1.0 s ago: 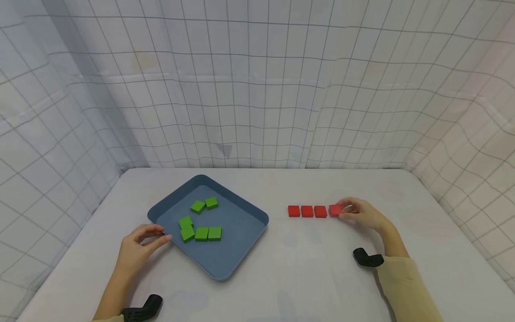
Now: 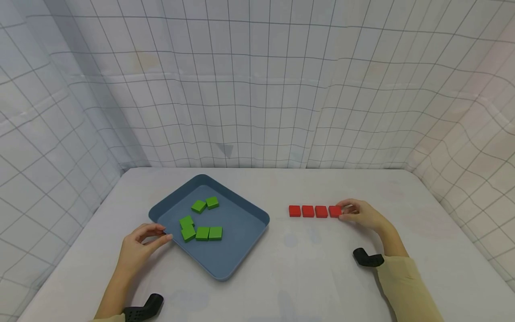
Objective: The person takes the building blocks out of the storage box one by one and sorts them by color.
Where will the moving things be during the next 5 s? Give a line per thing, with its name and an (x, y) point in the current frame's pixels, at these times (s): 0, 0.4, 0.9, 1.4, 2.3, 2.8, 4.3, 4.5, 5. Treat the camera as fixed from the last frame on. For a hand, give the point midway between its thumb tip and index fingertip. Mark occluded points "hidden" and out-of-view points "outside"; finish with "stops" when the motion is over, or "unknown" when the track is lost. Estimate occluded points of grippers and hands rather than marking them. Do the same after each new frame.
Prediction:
right hand: (329, 211) (329, 211) (316, 194) (270, 200) (227, 215) (213, 226) (211, 237) (210, 237) (214, 234)

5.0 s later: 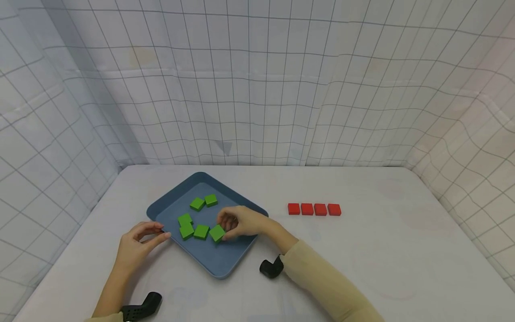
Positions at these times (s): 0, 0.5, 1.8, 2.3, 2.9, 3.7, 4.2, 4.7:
green square block: (217, 233) (235, 225) (288, 224) (296, 231) (297, 234) stops
right hand: (213, 232) (231, 226) (283, 225) (291, 231) (292, 235) (294, 240) (288, 231) (258, 221)

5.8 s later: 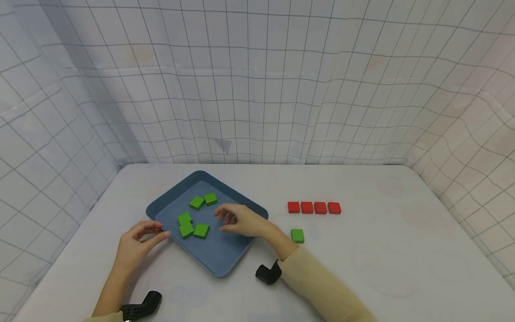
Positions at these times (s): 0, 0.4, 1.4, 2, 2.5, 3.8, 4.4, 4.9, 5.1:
green square block: (201, 231) (201, 231) (201, 231) (202, 233) (201, 233) (258, 216) (294, 221) (311, 228) (313, 231)
right hand: (209, 223) (203, 224) (193, 230) (195, 232) (196, 232) (252, 218) (287, 223) (304, 230) (307, 233)

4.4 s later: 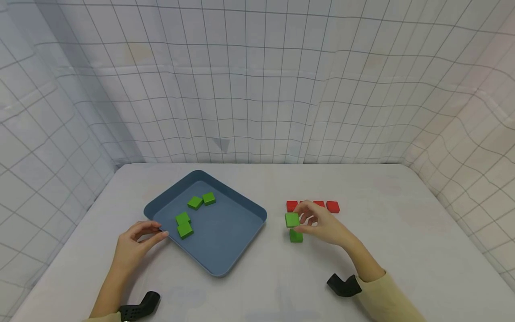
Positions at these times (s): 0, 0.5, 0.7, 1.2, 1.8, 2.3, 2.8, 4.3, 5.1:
green square block: (292, 220) (309, 227) (312, 230) (312, 234) stops
right hand: (285, 222) (303, 229) (306, 232) (306, 237) (305, 238) (305, 235) (276, 220) (190, 224) (179, 226)

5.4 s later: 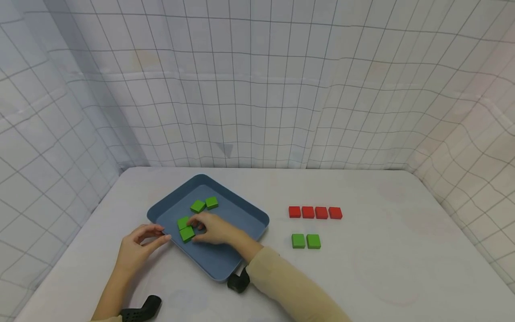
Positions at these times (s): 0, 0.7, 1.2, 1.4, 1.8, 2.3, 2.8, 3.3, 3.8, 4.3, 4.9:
green square block: (187, 233) (187, 236) (187, 237) (187, 237) (196, 229) (213, 220) (238, 216) (269, 215) (292, 224) (315, 230) (328, 236)
right hand: (182, 232) (181, 234) (182, 235) (183, 235) (191, 228) (207, 221) (233, 217) (263, 216) (287, 226) (308, 232) (322, 237)

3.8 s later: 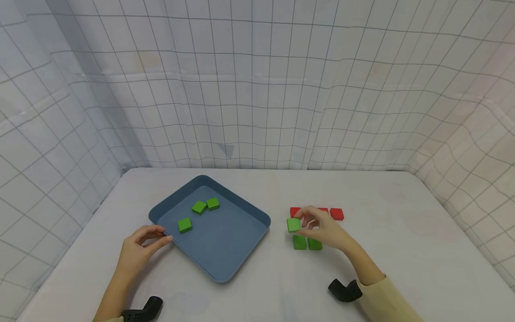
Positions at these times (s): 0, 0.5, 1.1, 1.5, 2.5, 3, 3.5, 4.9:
green square block: (294, 224) (316, 231) (329, 237) (330, 241) stops
right hand: (288, 227) (310, 233) (323, 238) (324, 242) (322, 239) (288, 225) (249, 214) (204, 194)

